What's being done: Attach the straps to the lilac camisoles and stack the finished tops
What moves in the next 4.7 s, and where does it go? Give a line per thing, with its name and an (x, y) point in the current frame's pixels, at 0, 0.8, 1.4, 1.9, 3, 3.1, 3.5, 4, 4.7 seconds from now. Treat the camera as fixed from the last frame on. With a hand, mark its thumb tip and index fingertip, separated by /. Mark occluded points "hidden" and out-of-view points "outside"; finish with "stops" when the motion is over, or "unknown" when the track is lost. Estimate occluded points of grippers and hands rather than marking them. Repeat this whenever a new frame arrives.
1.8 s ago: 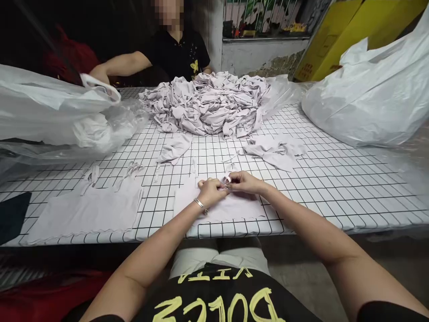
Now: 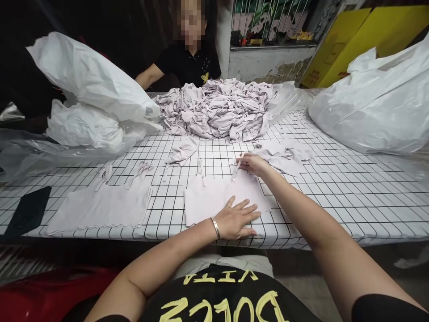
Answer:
lilac camisole: (223, 198) (229, 207) (223, 207) (114, 140) (94, 209) (95, 207) (98, 207) (94, 208) (94, 208)
left hand: (258, 235)/(263, 215) (186, 210)/(181, 211) (185, 204)/(177, 206) (66, 141)/(63, 131) (77, 203)/(71, 203) (79, 203)/(73, 202) (79, 200)/(71, 195) (100, 187)/(99, 178) (165, 161)/(163, 159)
right hand: (239, 161)/(242, 158) (264, 203)/(273, 201) (259, 194)/(268, 194) unknown

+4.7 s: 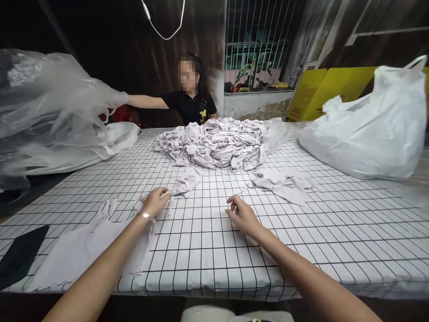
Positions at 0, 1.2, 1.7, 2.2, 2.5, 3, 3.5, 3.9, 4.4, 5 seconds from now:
lilac camisole: (187, 182) (224, 224) (227, 233) (227, 225) (220, 217) (222, 202) (219, 187) (223, 183) (226, 219) (225, 198)
left hand: (170, 194)/(168, 192) (217, 261)/(232, 258) (209, 247)/(212, 246) (210, 222)/(207, 223) (201, 199)/(198, 199) (193, 203)/(195, 189) (180, 190)/(183, 183) (187, 183)/(189, 183) (213, 198)/(211, 194) (202, 193)/(200, 190)
right hand: (227, 211)/(227, 206) (240, 211)/(243, 211) (248, 229)/(247, 225) (217, 206)/(216, 206) (237, 199)/(233, 194) (244, 187)/(242, 187) (259, 193)/(259, 184) (260, 187)/(258, 178) (226, 201)/(226, 193) (245, 178)/(247, 175)

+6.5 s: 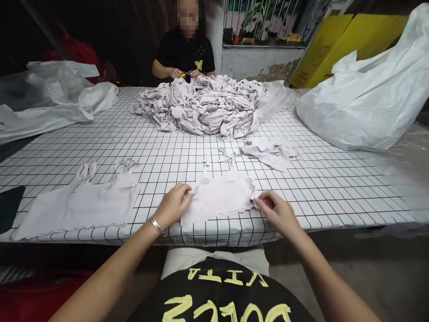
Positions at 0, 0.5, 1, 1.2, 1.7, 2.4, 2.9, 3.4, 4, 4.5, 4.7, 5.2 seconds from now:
lilac camisole: (219, 196) (221, 198) (223, 197) (221, 196) (219, 197) (220, 197) (221, 196) (228, 195) (221, 196) (215, 199) stops
left hand: (196, 193)/(196, 192) (189, 186)/(187, 185) (196, 217)/(198, 210) (199, 218)/(203, 206) (208, 162)/(204, 161) (201, 131)/(202, 128) (217, 133)/(225, 128) (214, 198)/(216, 184) (193, 187)/(188, 181) (199, 161)/(210, 170) (201, 167)/(208, 170) (197, 169)/(203, 169)
right hand: (253, 201)/(256, 202) (251, 184)/(257, 180) (267, 206)/(268, 204) (257, 212)/(258, 207) (213, 204)/(211, 196) (213, 195)/(211, 191) (207, 155)/(202, 151) (214, 135)/(214, 138) (211, 142)/(215, 147) (213, 194)/(210, 200) (208, 188)/(211, 189) (202, 184)/(203, 188)

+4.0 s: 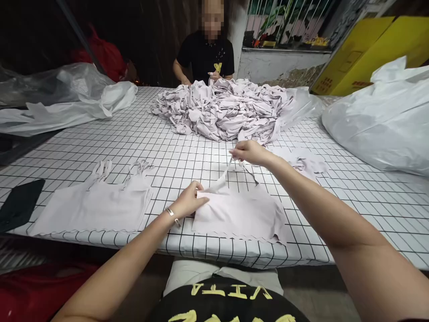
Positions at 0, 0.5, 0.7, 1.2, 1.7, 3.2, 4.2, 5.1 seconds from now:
lilac camisole: (238, 213) (232, 218) (232, 218) (231, 214) (232, 211) stops
left hand: (207, 199)/(202, 192) (216, 172)/(227, 182) (217, 178)/(224, 182) (212, 179)/(219, 180) (211, 178)/(217, 179) (219, 197)/(217, 199) (218, 198)/(216, 201) (223, 243)/(226, 219)
right hand: (231, 152)/(234, 158) (231, 212)/(227, 218) (227, 205)/(229, 206) (220, 200)/(220, 203) (248, 232)/(239, 236) (220, 191)/(221, 187) (218, 194)/(219, 194) (206, 163)/(208, 165)

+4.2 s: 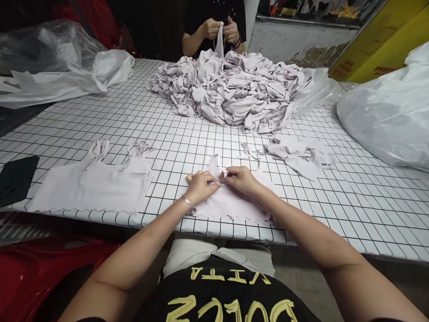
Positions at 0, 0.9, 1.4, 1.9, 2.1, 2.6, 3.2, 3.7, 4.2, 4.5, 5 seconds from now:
left hand: (221, 184)/(218, 187) (224, 228)/(228, 205) (266, 235)/(272, 215) (269, 228)/(278, 213) (269, 228)/(280, 212) (267, 230)/(278, 212) (273, 160)/(272, 164) (255, 190)/(248, 183) (265, 171)/(267, 172) (259, 176)/(256, 178) (252, 186)/(250, 185)
right hand: (221, 180)/(222, 180) (210, 148)/(211, 149) (256, 169)/(265, 168) (254, 166)/(262, 163) (254, 155)/(256, 158) (268, 117)/(264, 118) (270, 180)/(274, 172) (272, 171)/(262, 172) (269, 168)/(256, 161) (267, 171)/(267, 172) (258, 179)/(263, 182)

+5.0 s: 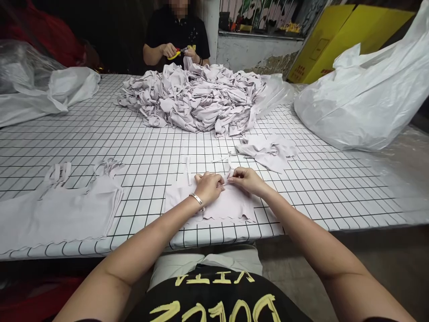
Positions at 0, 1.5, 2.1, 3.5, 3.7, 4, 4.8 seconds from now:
lilac camisole: (211, 199) (211, 199) (209, 202) (53, 130) (21, 183) (43, 214) (49, 214)
left hand: (225, 187)/(223, 186) (224, 189)/(221, 191) (233, 225)/(237, 207) outside outside outside outside/(13, 233)
right hand: (228, 179)/(233, 181) (227, 184)/(229, 188) (228, 156)/(228, 147) (121, 120)/(115, 114) (90, 176)/(85, 171) (92, 216)/(95, 205) (94, 226)/(101, 223)

